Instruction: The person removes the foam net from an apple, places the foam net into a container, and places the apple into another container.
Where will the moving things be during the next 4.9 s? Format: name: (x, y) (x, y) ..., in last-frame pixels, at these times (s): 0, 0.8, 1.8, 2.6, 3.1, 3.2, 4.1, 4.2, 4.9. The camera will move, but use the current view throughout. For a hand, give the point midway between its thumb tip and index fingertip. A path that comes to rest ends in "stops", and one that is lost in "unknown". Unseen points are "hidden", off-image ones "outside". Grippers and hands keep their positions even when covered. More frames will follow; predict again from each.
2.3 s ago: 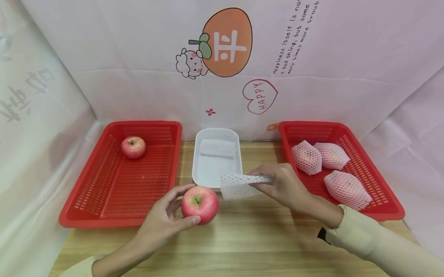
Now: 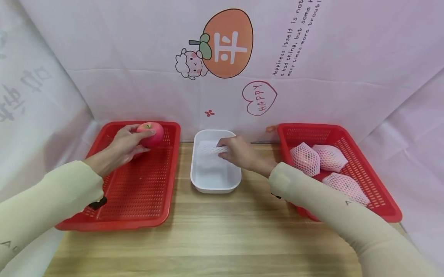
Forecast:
red apple: (151, 135) (162, 143) (162, 147) stops
white foam net: (211, 156) (210, 165) (211, 165) (216, 164) stops
left hand: (151, 127) (163, 136) (165, 143) (161, 140) (162, 139) (162, 139) (170, 138) (170, 140) (179, 152)
right hand: (222, 153) (220, 162) (221, 162) (220, 160) (224, 156) (227, 154) (264, 140) (270, 142) (310, 155)

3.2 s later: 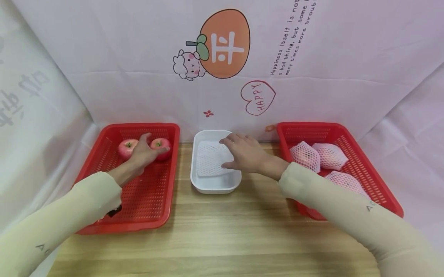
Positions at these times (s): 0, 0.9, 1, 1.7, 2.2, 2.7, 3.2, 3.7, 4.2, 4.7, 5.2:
pinkish-red apple: (346, 184) (346, 184) (346, 184) (346, 184) (346, 184) (346, 184) (338, 188) (336, 187) (333, 188) (330, 181) (321, 164)
white foam net: (348, 185) (348, 185) (348, 185) (348, 185) (348, 185) (348, 185) (338, 191) (337, 190) (334, 191) (331, 183) (320, 166)
left hand: (161, 140) (169, 139) (169, 141) (178, 153) (188, 163) (200, 176) (211, 189) (215, 198) (216, 200) (216, 200) (217, 205)
right hand: (226, 154) (263, 139) (269, 142) (309, 154) (334, 169) (341, 179) (344, 185) (339, 184) (337, 185) (335, 179) (329, 165)

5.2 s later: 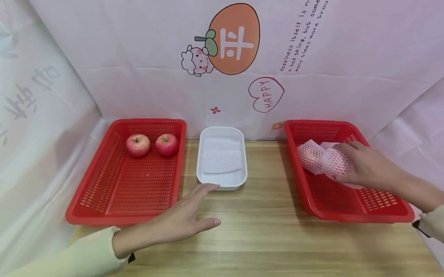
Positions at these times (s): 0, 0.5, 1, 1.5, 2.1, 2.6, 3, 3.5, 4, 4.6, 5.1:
pinkish-red apple: (338, 164) (314, 160) (284, 172) (261, 192) (242, 209) (237, 212) (238, 212) (240, 210) (239, 210) (240, 208) (240, 207)
white foam net: (339, 166) (313, 160) (282, 171) (258, 192) (239, 210) (235, 214) (236, 214) (238, 211) (238, 211) (239, 208) (239, 208)
left hand: (224, 202) (225, 209) (226, 214) (225, 216) (220, 216) (219, 214) (219, 213) stops
right hand: (338, 165) (315, 161) (283, 171) (260, 192) (242, 210) (236, 214) (235, 215) (244, 210) (243, 211) (243, 207) (242, 206)

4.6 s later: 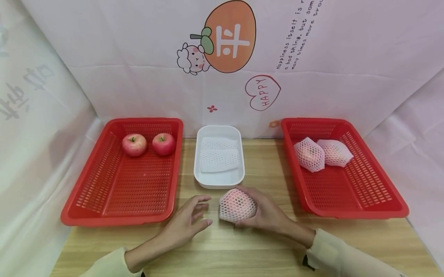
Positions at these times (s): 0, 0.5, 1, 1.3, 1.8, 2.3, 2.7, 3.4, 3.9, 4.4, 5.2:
pinkish-red apple: (238, 206) (238, 205) (236, 207) (236, 208) (236, 208) (232, 209) (227, 211) (226, 210) (224, 209) (218, 210) (212, 207)
white foam net: (237, 207) (236, 206) (234, 208) (234, 209) (233, 209) (230, 211) (226, 213) (225, 213) (226, 212) (224, 212) (226, 208)
left hand: (216, 209) (217, 209) (220, 210) (221, 208) (223, 209) (224, 209) (227, 211) (227, 209) (225, 208) (220, 209) (212, 206)
right hand: (240, 205) (240, 205) (238, 207) (237, 208) (236, 209) (233, 210) (230, 212) (228, 211) (232, 211) (238, 211) (249, 207)

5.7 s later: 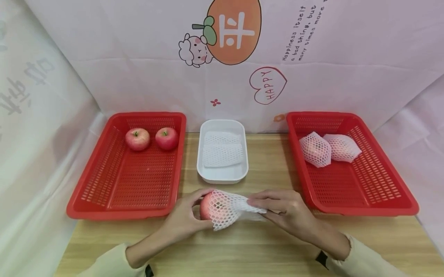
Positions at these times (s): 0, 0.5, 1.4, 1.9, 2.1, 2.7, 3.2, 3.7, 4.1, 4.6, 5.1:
pinkish-red apple: (216, 207) (216, 206) (215, 209) (208, 205) (203, 201) (174, 169) (148, 152) (133, 148) (128, 148) (129, 152) (131, 156)
white foam net: (234, 208) (235, 211) (254, 174) (252, 148) (249, 142) (237, 129) (227, 122) (222, 125) (220, 132) (220, 139) (217, 136)
left hand: (219, 206) (223, 206) (222, 208) (216, 203) (211, 198) (179, 166) (151, 145) (137, 139) (133, 140) (134, 147) (136, 151)
right hand: (257, 209) (258, 214) (278, 172) (275, 143) (271, 135) (255, 122) (244, 114) (235, 117) (233, 123) (232, 133) (229, 125)

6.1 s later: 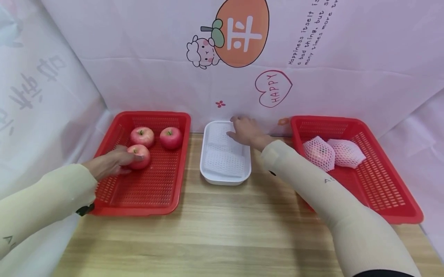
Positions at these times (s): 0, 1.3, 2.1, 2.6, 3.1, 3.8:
left hand: (138, 154) (135, 146) (141, 139) (150, 141) (161, 142) (178, 148)
right hand: (234, 128) (241, 128) (269, 125) (302, 127) (323, 141) (323, 148)

